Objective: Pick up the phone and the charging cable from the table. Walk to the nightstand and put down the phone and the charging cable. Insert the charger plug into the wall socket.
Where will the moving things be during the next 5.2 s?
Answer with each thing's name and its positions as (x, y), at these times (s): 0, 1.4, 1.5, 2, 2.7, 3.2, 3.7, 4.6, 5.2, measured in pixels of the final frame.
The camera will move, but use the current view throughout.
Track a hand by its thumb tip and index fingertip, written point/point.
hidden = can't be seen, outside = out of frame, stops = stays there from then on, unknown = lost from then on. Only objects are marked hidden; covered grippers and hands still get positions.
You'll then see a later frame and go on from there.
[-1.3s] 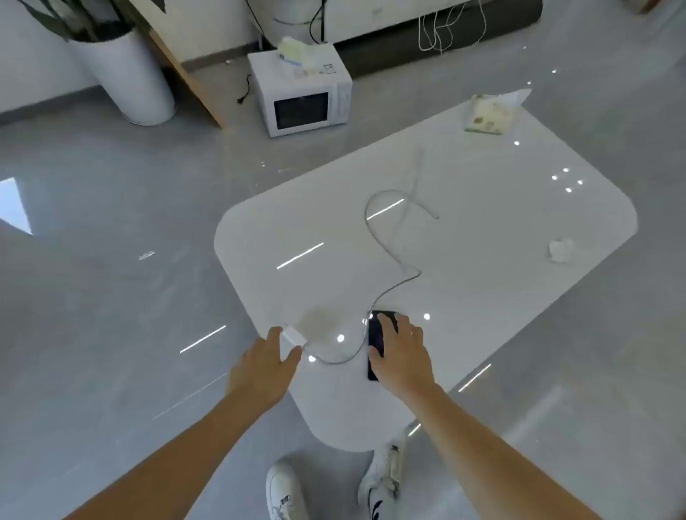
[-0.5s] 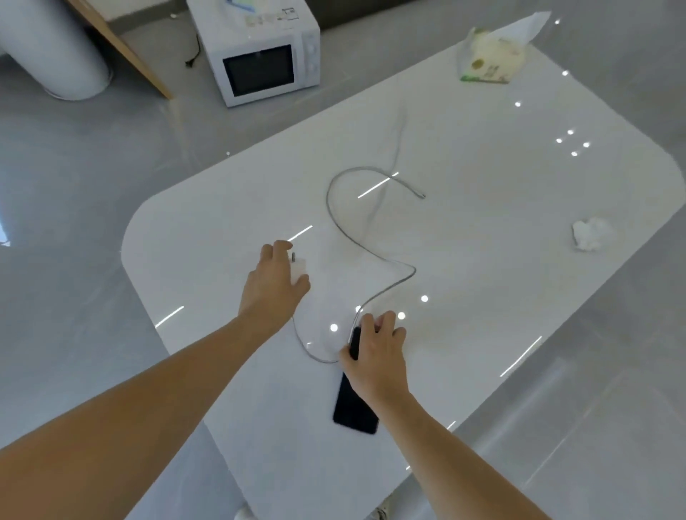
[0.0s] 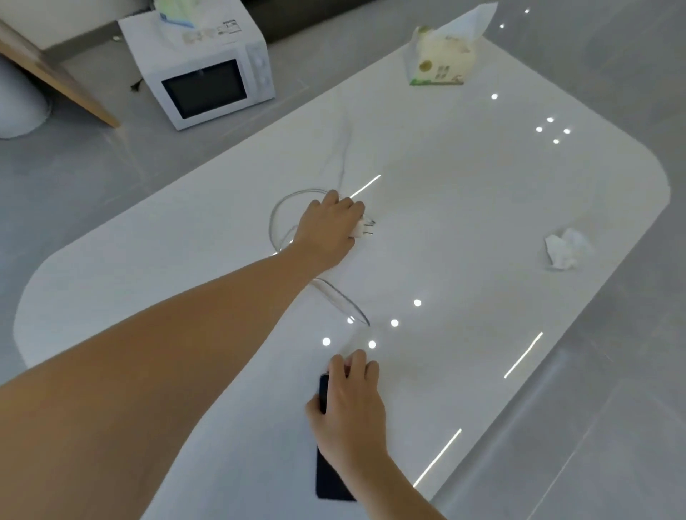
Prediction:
black smartphone: (334, 440) outside hidden hidden hidden hidden hidden hidden hidden
white charger with cable: (338, 292) outside hidden hidden hidden hidden hidden hidden hidden
right hand: (321, 400)/(333, 384) outside unknown

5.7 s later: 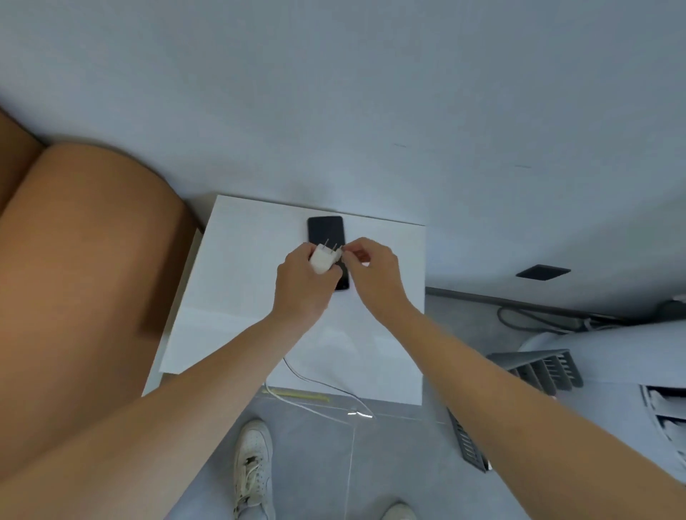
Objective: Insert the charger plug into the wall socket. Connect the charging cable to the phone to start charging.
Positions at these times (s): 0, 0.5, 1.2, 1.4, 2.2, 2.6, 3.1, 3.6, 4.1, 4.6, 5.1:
white charger with cable: (324, 258) (414, 303) (422, 411) (426, 436) (472, 398) (485, 382) (490, 378) (492, 378) (486, 395) (463, 457) (408, 456)
left hand: (336, 267)/(329, 266) (437, 314)/(410, 296) (394, 351)/(395, 342) (372, 344)/(367, 333) (466, 285)/(464, 287) (475, 295)/(473, 297) (473, 292)/(472, 296) (472, 292)/(471, 295) (470, 291)/(466, 295) (436, 305)/(433, 305) (405, 317)/(403, 314)
right hand: (351, 255)/(341, 254) (425, 297)/(424, 302) (459, 352)/(456, 351) (489, 352)/(493, 348) (537, 295)/(549, 294) (529, 287)/(542, 286) (531, 279)/(541, 282) (529, 274)/(541, 277) (529, 282)/(551, 281) (459, 296)/(449, 299) (408, 301)/(402, 311)

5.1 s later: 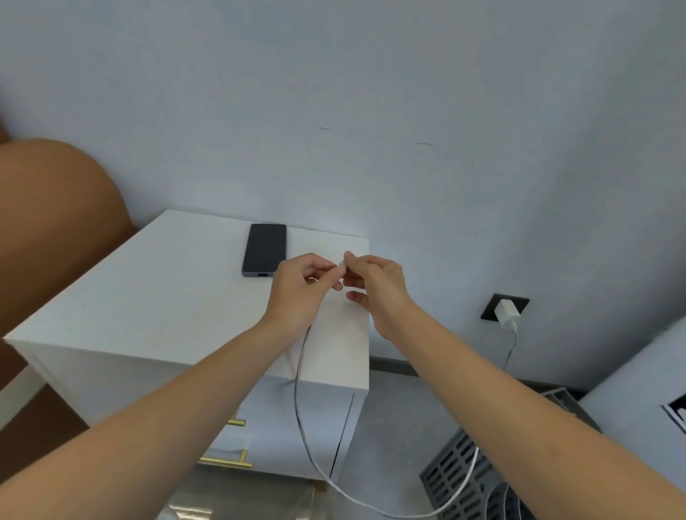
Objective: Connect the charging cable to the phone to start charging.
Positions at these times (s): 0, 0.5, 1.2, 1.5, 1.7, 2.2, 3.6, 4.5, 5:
black smartphone: (265, 250) (272, 250) (294, 240) (303, 242) (301, 241) (302, 234) (307, 234) (291, 265) (289, 265)
white charger with cable: (364, 504) (299, 438) (299, 433) (299, 439) (299, 443) (299, 444) (296, 440) (285, 425) (285, 425)
left hand: (343, 265)/(343, 269) (288, 236)/(244, 232) (314, 231)/(288, 245) (323, 234)/(298, 248) (321, 234)/(291, 242) (324, 228)/(279, 220) (328, 236)/(283, 218) (300, 240)/(266, 248) (258, 255)/(247, 272)
right hand: (347, 256)/(342, 270) (311, 265)/(306, 277) (299, 276)/(300, 288) (304, 274)/(303, 286) (304, 275)/(303, 287) (305, 273)/(303, 284) (308, 277)/(305, 285) (325, 279)/(318, 286) (324, 279)/(314, 285)

